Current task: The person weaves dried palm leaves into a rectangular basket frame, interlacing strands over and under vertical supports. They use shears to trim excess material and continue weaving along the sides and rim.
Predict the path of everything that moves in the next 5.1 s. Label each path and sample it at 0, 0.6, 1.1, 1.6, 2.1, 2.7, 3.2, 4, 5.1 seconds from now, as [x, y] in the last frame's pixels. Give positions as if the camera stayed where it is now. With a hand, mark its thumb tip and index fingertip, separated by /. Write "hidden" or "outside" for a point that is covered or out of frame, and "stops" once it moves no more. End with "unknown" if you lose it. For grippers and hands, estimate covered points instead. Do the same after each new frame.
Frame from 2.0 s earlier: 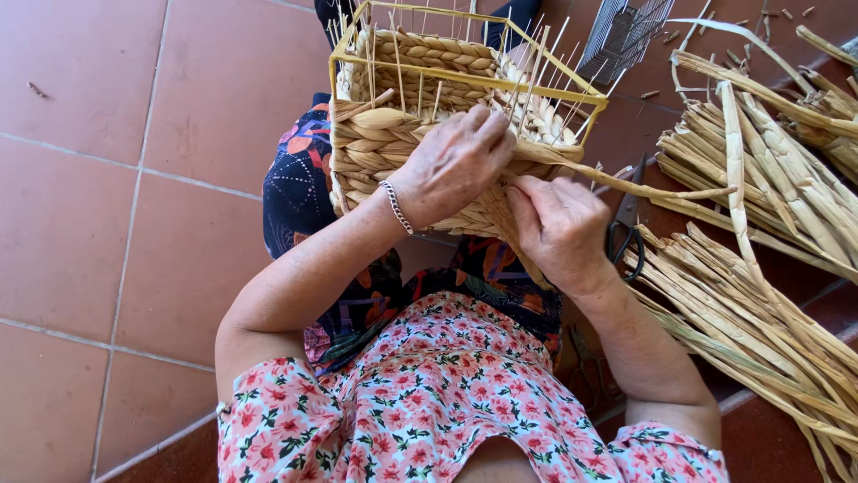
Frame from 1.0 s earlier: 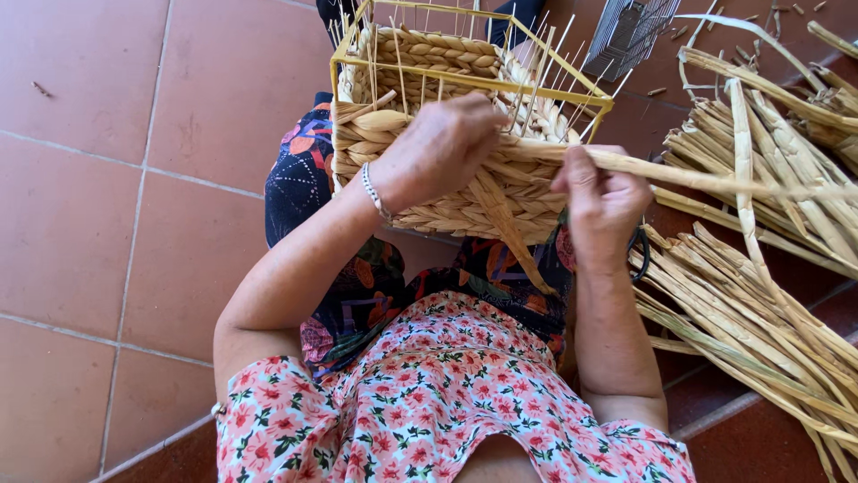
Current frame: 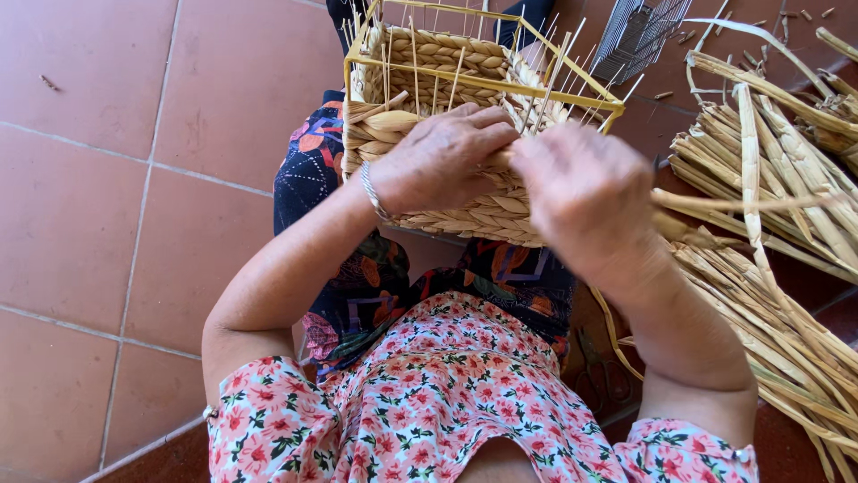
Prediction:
long pale dried leaf strand: [697, 203] [678, 170] [671, 227] [554, 155] [589, 175] [624, 205] [573, 199] [619, 191] [598, 170]
tan dried leaf strand with dark tip: [677, 231] [524, 136] [523, 176] [524, 179] [587, 184] [584, 161] [550, 177] hidden [569, 191]
left hand: [492, 183]/[519, 140] [484, 181]/[492, 164] [498, 152]/[498, 142] [500, 128]/[512, 95] [519, 155]/[548, 127] [543, 160]/[552, 135] [529, 161]/[524, 151] [533, 191]/[564, 156] [526, 189]/[541, 181]
right hand: [519, 160]/[525, 157] [515, 140]/[553, 135] [535, 160]/[561, 167] [541, 166]/[564, 170] [601, 175]/[623, 167] [612, 146]/[616, 156] [557, 173]/[581, 184] [604, 204]/[628, 193] [555, 170]/[587, 172]

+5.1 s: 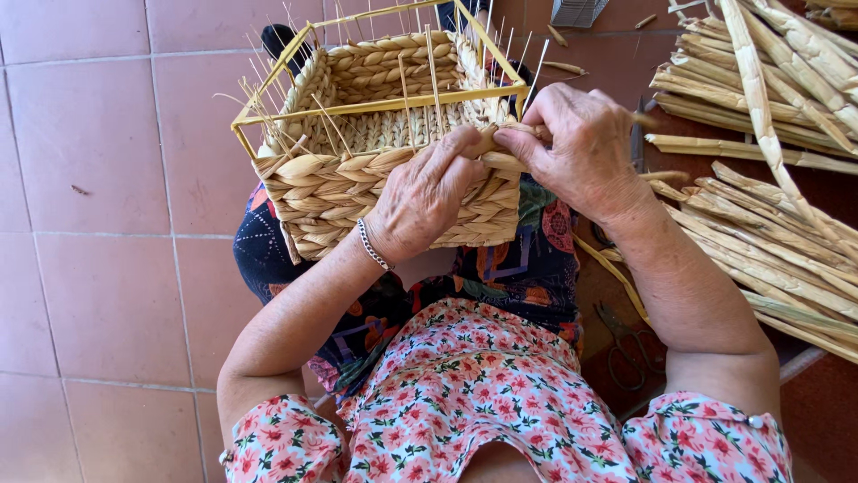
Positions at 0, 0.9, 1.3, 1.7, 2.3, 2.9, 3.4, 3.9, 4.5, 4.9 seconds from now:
woven rectangular basket with yellow frame: [386, 137] [393, 130] [387, 139] [385, 138] [387, 142] [381, 151] [395, 143] [395, 143] [399, 136] [402, 150]
large black-handled shears: [637, 148] [637, 148] [637, 148] [637, 148] [637, 148] [639, 193] [659, 183] [660, 223] [508, 127] [511, 132]
long pale dried leaf strand: [516, 134] [534, 138] [537, 43] [516, 84] [496, 114] [571, 109] stops
tan dried leaf strand with dark tip: [503, 162] [561, 144] [551, 206] [594, 212] [587, 185] stops
left hand: [463, 171]/[471, 160] [514, 149]/[514, 96] [501, 130]/[499, 104] [510, 160]/[498, 142] [369, 231]/[377, 216] [366, 224]/[377, 217] [383, 210]/[385, 194] [390, 208]/[390, 188] [395, 213]/[394, 192] [393, 218]/[392, 199]
right hand: [495, 140]/[534, 131] [570, 127]/[593, 125] [533, 136]/[532, 127] [525, 124]/[544, 113] [536, 118]/[526, 132] [616, 221]/[643, 213] [654, 182]/[661, 174] [639, 228]/[654, 160] [524, 174]/[567, 93] [523, 172]/[562, 96]

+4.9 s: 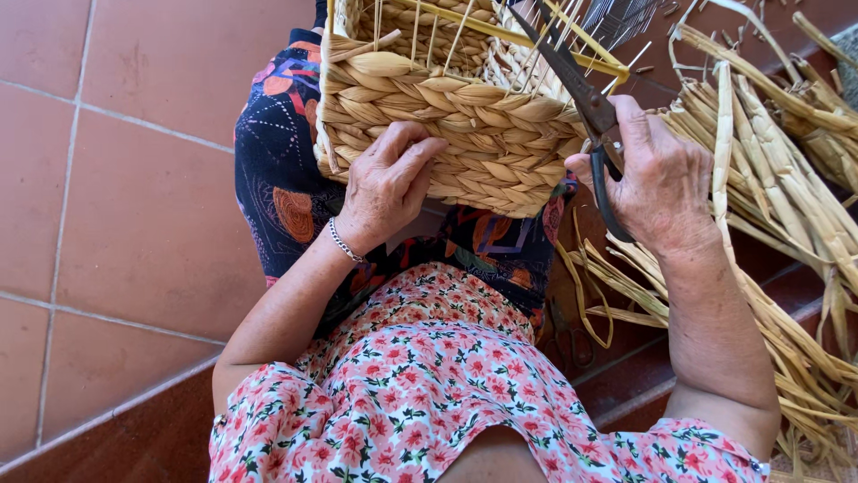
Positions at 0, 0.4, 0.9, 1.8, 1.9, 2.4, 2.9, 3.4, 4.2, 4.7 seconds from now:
large black-handled shears: [597, 114] [591, 111] [635, 185] [621, 167] [618, 148] [608, 101] [630, 169] [595, 96] [590, 105] [594, 160]
right hand: [563, 158]/[616, 102] [563, 162]/[613, 106] [612, 226]/[641, 173] [582, 215]/[635, 157] [579, 202]/[636, 147] [575, 163]/[641, 82] [605, 217]/[645, 156] [558, 160]/[625, 80] [565, 152]/[608, 108] [570, 211]/[608, 143]

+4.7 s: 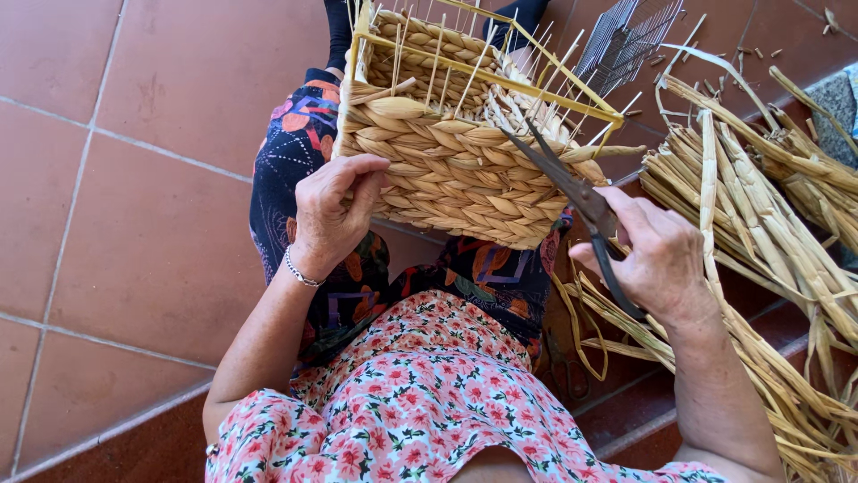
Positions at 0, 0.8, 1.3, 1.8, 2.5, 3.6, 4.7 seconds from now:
woven rectangular basket with yellow frame: [463, 131] [463, 129] [453, 125] [446, 120] [448, 114] [446, 111] [440, 114]
large black-handled shears: [590, 204] [583, 174] [563, 170] [525, 124] [570, 153] [539, 127] [544, 147]
left hand: [380, 174]/[382, 163] [380, 174]/[380, 164] [380, 174]/[381, 161] [382, 176]/[381, 163] [384, 170]/[381, 158] [426, 145]/[426, 94] [368, 74]/[361, 67]
right hand: [567, 249]/[602, 187] [563, 224]/[592, 165] [550, 216]/[589, 182] [517, 172]/[571, 137] [552, 215]/[591, 141] [517, 186]/[553, 110] [526, 203]/[561, 131]

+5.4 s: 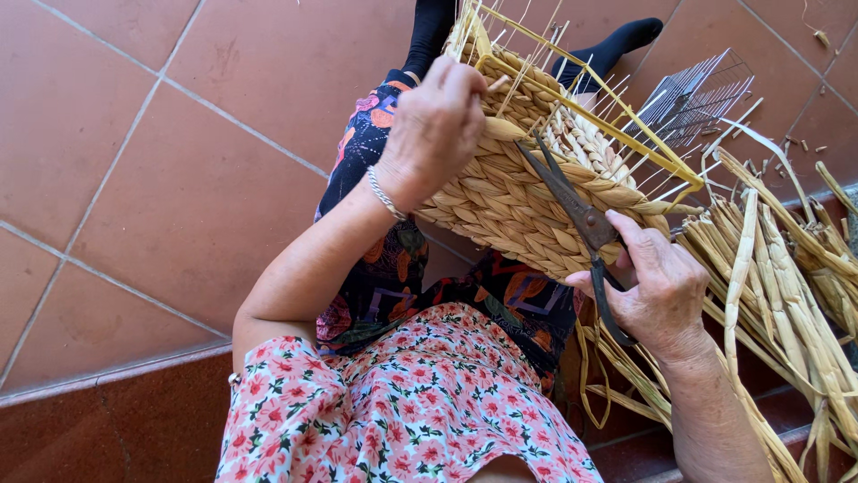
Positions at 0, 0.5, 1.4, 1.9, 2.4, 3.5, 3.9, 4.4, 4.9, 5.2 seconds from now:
woven rectangular basket with yellow frame: [536, 158] [523, 152] [523, 150] [532, 152] [542, 132] [540, 137] [537, 121] [528, 128] [522, 128] [521, 134]
large black-handled shears: [593, 225] [535, 172] [559, 220] [578, 212] [760, 148] [599, 337] stops
left hand: [475, 93]/[470, 95] [431, 85]/[438, 87] [452, 121]/[459, 106] [460, 132]/[459, 115] [447, 125]/[440, 114] [448, 130]/[446, 121] [447, 132]/[445, 119] [448, 132]/[448, 116] [455, 134]/[439, 118] [458, 132]/[442, 110]
right hand: [564, 274]/[614, 213] [529, 223]/[571, 151] [558, 276]/[582, 203] [580, 270]/[606, 200] [686, 106]/[719, 49] [628, 364]/[640, 373] [655, 103]/[648, 98] [482, 126]/[467, 126] [486, 135]/[469, 131] [488, 145]/[471, 135]

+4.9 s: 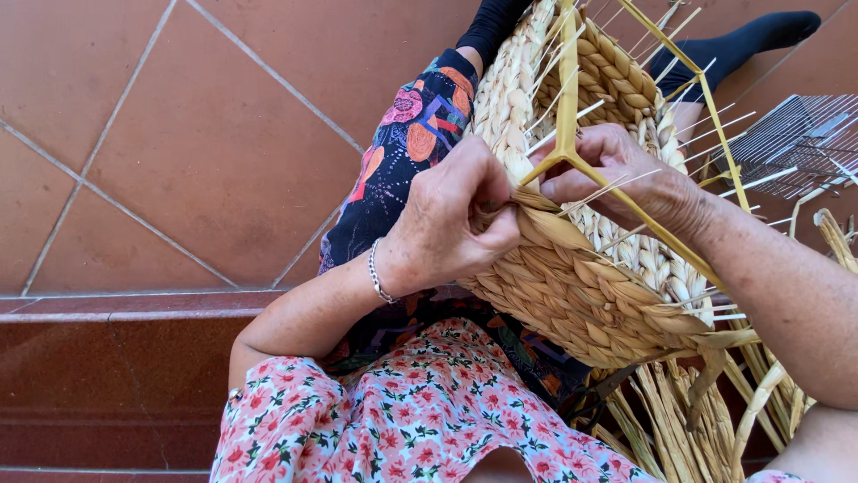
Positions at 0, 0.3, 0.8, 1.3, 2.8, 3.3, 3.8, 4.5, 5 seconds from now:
woven rectangular basket with yellow frame: [590, 208] [587, 210] [586, 205] [587, 204] [585, 205] [587, 199] [580, 190] [553, 183] [587, 224]
left hand: [506, 206]/[491, 189] [511, 199]/[497, 173] [509, 202]/[500, 184] [514, 208]/[507, 176] [488, 207]/[488, 159] [534, 199]/[513, 179] [542, 188]/[533, 174] [522, 165]/[511, 153] [458, 216]/[449, 213]
right hand: [544, 191]/[524, 172] [543, 198]/[526, 175] [547, 201]/[530, 178] [549, 205]/[533, 181] [561, 201]/[550, 187] [581, 196]/[563, 170] [606, 203]/[596, 193] [675, 192]/[653, 179] outside

